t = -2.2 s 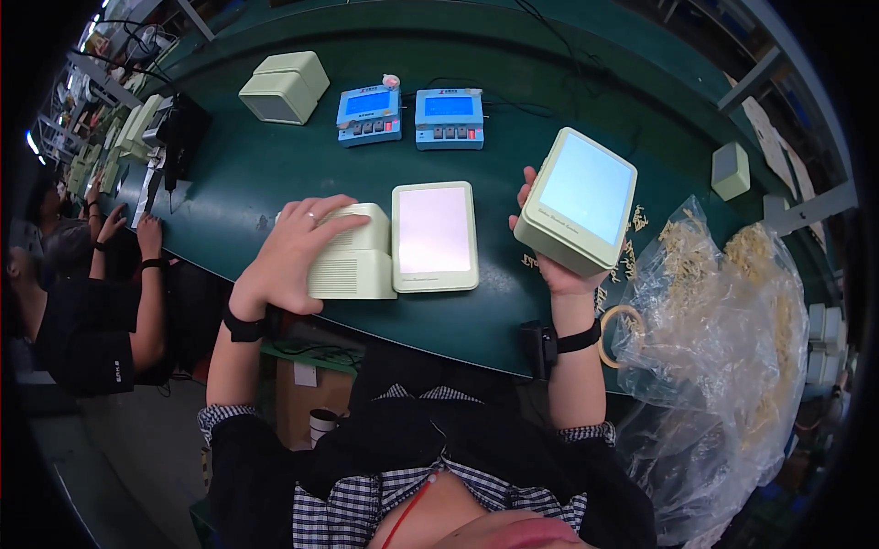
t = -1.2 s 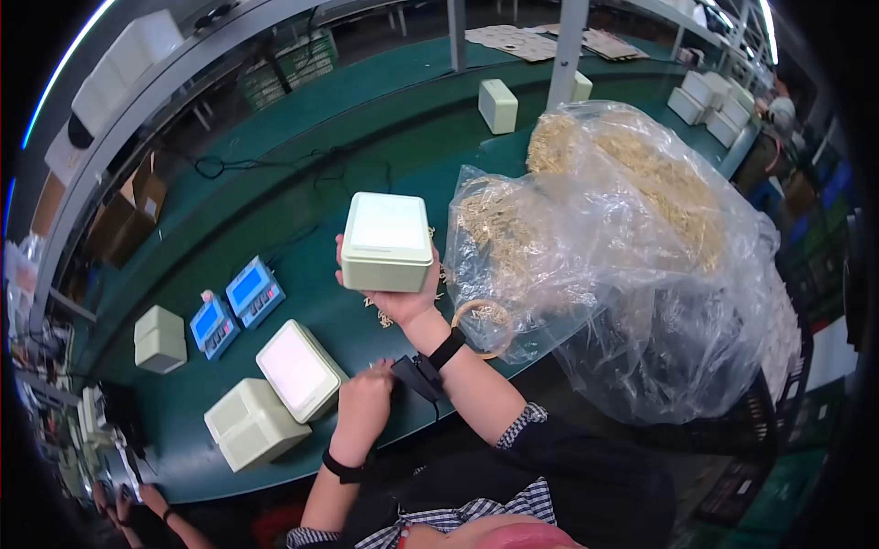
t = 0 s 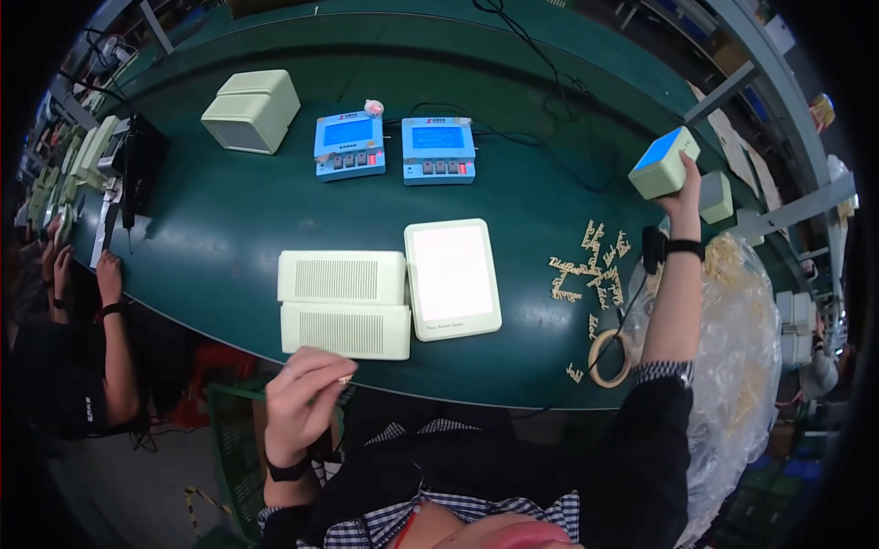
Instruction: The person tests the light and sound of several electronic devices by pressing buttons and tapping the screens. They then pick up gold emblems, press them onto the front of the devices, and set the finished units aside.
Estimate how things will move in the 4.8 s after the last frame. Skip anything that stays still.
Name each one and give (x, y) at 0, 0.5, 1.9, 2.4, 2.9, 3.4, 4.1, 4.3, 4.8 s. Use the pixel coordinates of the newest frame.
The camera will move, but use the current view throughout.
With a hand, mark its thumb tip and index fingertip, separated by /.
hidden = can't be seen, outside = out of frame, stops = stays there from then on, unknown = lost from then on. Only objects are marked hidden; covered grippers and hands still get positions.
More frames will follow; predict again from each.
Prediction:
pale green light-panel speaker: (665, 163) (636, 145) (483, 234) stops
gold script emblem: (345, 379) (260, 372) (332, 330) stops
left hand: (343, 383)/(354, 371) (267, 359)/(264, 348) (331, 336)/(277, 285) (330, 324)/(260, 266) (330, 318)/(264, 263) (309, 311)/(262, 267) (338, 322)/(272, 262) (342, 327)/(266, 264) (349, 324)/(273, 260)
right hand: (681, 152)/(667, 148) (682, 141)/(682, 148) (378, 335)/(363, 328) (379, 337)/(363, 333) (379, 335)/(364, 332) (382, 333)/(368, 328) (386, 339)/(375, 329) (370, 336)/(375, 287) (360, 322)/(377, 259)

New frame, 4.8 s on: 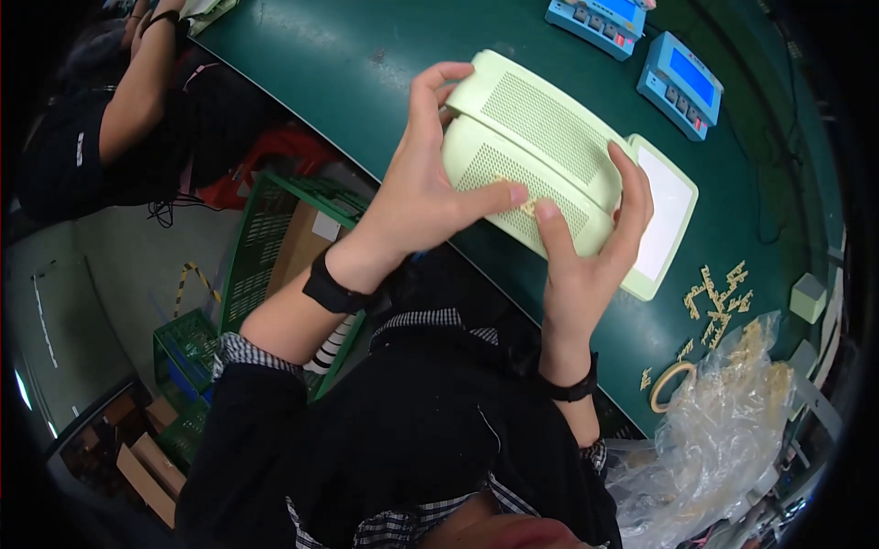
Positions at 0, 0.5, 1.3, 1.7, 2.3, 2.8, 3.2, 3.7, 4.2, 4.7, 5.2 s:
pale green light-panel speaker: (526, 192) (523, 194) (485, 181) (519, 211) stops
pale green light-panel speaker: (538, 121) (531, 116) (527, 119) (546, 134) (546, 134) (546, 134) (546, 134) (546, 134) (546, 134) (555, 137) (546, 141)
gold script emblem: (527, 205) (524, 210) (502, 194) (522, 215) stops
gold script emblem: hidden hidden (691, 310) (692, 297) (692, 264) (558, 129) (561, 146) (555, 144) (553, 141) (561, 142) (546, 143)
left hand: (531, 197)/(463, 65) (520, 190)/(453, 80) (446, 135)/(434, 75) (383, 137)/(371, 87) (459, 131)/(449, 44) (496, 181)/(503, 77) (495, 186)/(504, 81) (495, 180)/(502, 83) (491, 158)/(502, 78) (540, 125)/(530, 92) (543, 133)/(526, 112)
right hand: (542, 203)/(606, 149) (540, 204)/(593, 148) (514, 184)/(564, 127) (680, 291)/(707, 261) (696, 272)/(708, 268) (584, 152)/(577, 130) (582, 165)/(573, 141) (582, 166)/(568, 145) (581, 164)/(563, 144) (598, 147)/(595, 113) (567, 140)/(569, 116)

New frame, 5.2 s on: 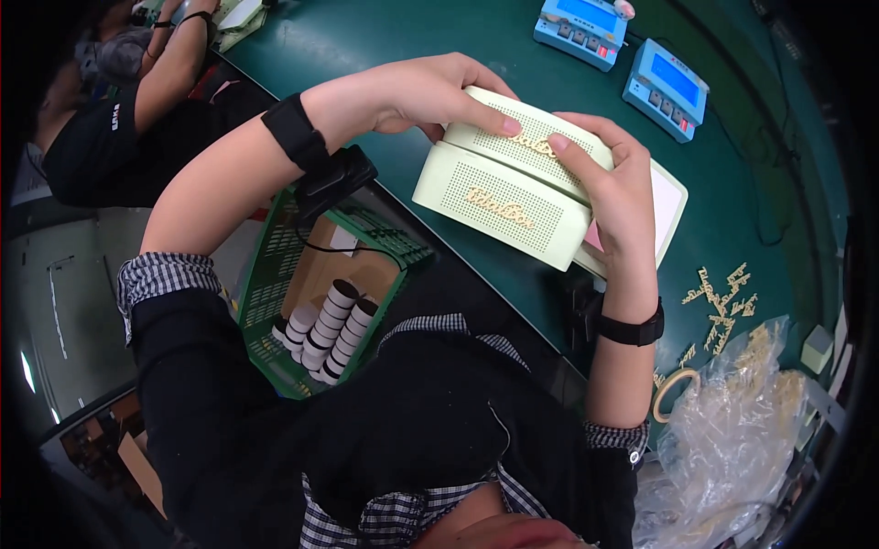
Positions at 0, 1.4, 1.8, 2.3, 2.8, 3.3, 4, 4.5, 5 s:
pale green light-panel speaker: (501, 206) (520, 211) (477, 256) (429, 241) (447, 196) (450, 189) (505, 157) (508, 156) (544, 130)
pale green light-panel speaker: (529, 137) (554, 149) (464, 161) (443, 171) (345, 130) (325, 116) (367, 195) (408, 223) (415, 140)
left hand: (526, 131)/(516, 116) (489, 214)/(581, 123) (448, 233)/(486, 228) (389, 223)/(474, 109) (321, 179)/(309, 78) (312, 168)/(282, 73) (334, 219)/(368, 141) (358, 233)/(441, 178) (374, 138)/(449, 102)
right hand: (550, 137)/(554, 116) (523, 240)/(615, 150) (488, 282)/(587, 159) (441, 262)/(512, 151) (414, 243)/(438, 109) (420, 232)/(470, 131) (485, 192)/(553, 109) (486, 192)/(559, 112) (550, 217)/(633, 169)

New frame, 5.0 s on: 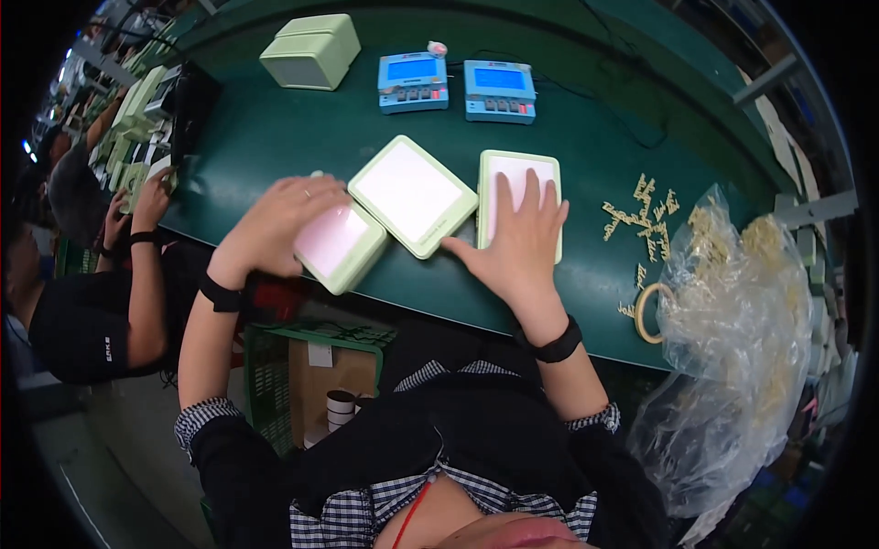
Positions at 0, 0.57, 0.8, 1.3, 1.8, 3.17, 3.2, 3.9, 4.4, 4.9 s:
pale green light-panel speaker: (519, 206) (568, 220) (528, 204) (546, 239) (557, 231) (610, 200) (609, 198) (653, 187) (711, 219) (715, 221)
pale green light-panel speaker: (334, 240) (338, 191) stops
pale green light-panel speaker: (304, 62) (304, 62) (304, 62) (304, 62) (304, 62) (285, 81) (284, 82) (354, 68) (554, 300) (554, 284)
pale green light-panel speaker: (323, 36) (323, 36) (323, 36) (323, 36) (323, 36) (315, 54) (313, 54) (338, 22) (554, 247) (553, 230)
left hand: (304, 251)/(344, 200) (530, 263)/(504, 198) (509, 219)/(496, 181) (514, 243)/(509, 194) (550, 252)/(524, 194) (317, 55)/(295, 27) (314, 56)/(288, 30) (337, 88)/outside (516, 313)/(592, 241) (600, 214)/(599, 188)
right hand: (458, 246)/(495, 173) (527, 277)/(579, 202) (559, 329)/(614, 222) (570, 292)/(558, 212) (603, 270)/(559, 227) (640, 258)/(609, 199) (639, 257)/(608, 199) (694, 220)/(651, 165) (730, 249)/(718, 189) (729, 257)/(721, 195)

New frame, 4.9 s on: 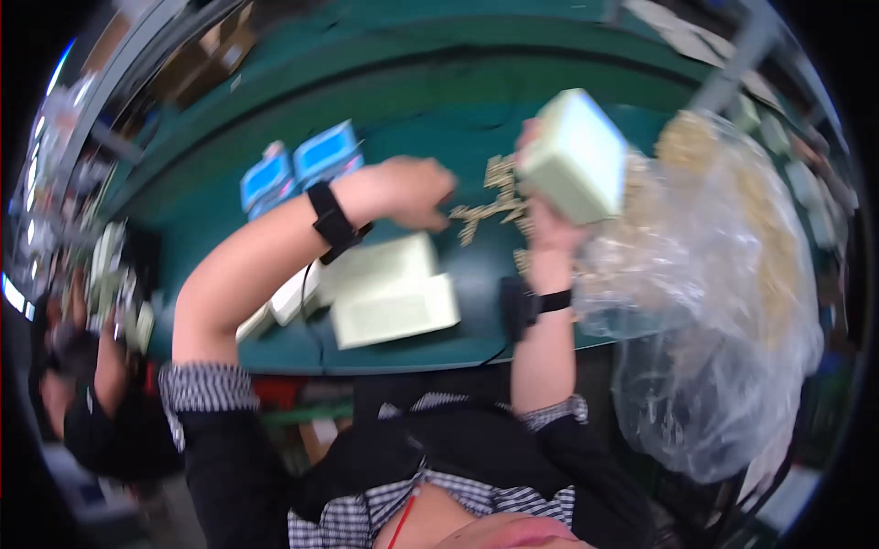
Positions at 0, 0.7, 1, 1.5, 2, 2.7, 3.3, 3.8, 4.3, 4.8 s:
pale green light-panel speaker: (573, 156) (595, 159) (540, 150) (450, 168) (462, 169) (459, 168) (456, 167) (456, 174) (455, 168) (488, 121)
pale green light-panel speaker: (379, 266) (379, 266) (379, 266) (379, 266) (379, 266) (379, 266) (379, 266) (366, 282) (369, 279) (359, 280)
gold script emblem: (471, 213) (415, 226) (373, 236) (330, 278) (347, 262) (356, 272) (357, 277) (364, 281) (364, 281) (354, 282)
left hand: (434, 228)/(428, 204) (421, 209)/(421, 201) (349, 243)/(359, 230) (326, 290)/(319, 283) (339, 281)/(339, 274) (344, 288)/(341, 281) (351, 278)/(332, 241) (368, 282)/(367, 265) (380, 288)/(367, 276) (349, 282)/(342, 246)
right hand: (611, 183)/(562, 125) (572, 172)/(528, 124) (565, 181)/(516, 134) (546, 158)/(490, 128) (552, 160)/(498, 130) unknown

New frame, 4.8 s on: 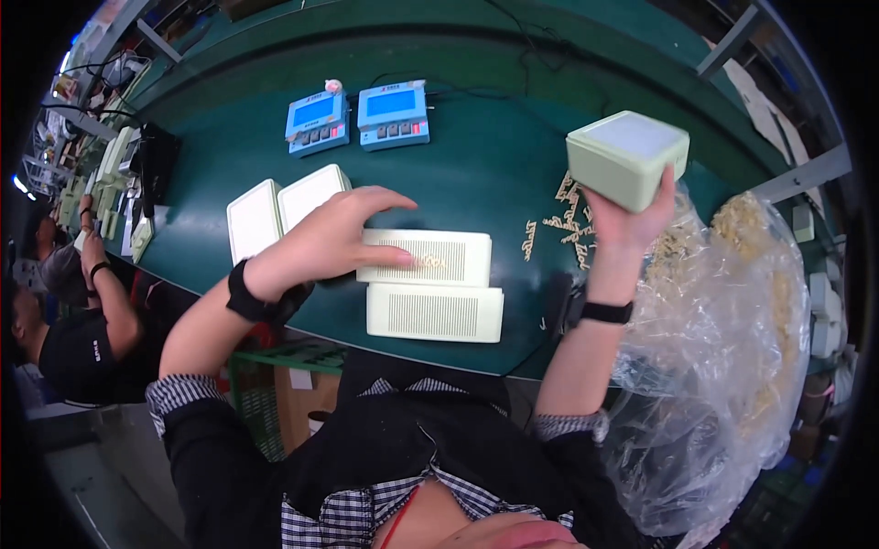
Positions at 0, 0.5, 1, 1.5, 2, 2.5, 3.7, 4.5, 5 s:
pale green light-panel speaker: (628, 159) (662, 105) (590, 112) stops
pale green light-panel speaker: (434, 313) (434, 313) (434, 313) (434, 313) (434, 313) (434, 313) (434, 313) (453, 311) (454, 306)
gold script emblem: (529, 240) (529, 240) (529, 240) (526, 245) (524, 250) (521, 254) (409, 319) (433, 321) (441, 321)
left hand: (408, 258)/(409, 213) (262, 304)/(251, 267) (295, 321)/(288, 292) (296, 341)/(287, 314) (316, 335)/(308, 307) (309, 333)/(303, 306) (360, 333)/(355, 297) (443, 312)/(376, 230) (449, 305)/(376, 229)
right hand: (675, 162)/(645, 126) (678, 90)/(675, 103) (545, 205)/(548, 192) (563, 240)/(562, 231) (550, 240)/(548, 220) (535, 249)/(535, 241) (451, 326)/(435, 313) (466, 309)/(499, 246) (468, 300)/(498, 243)

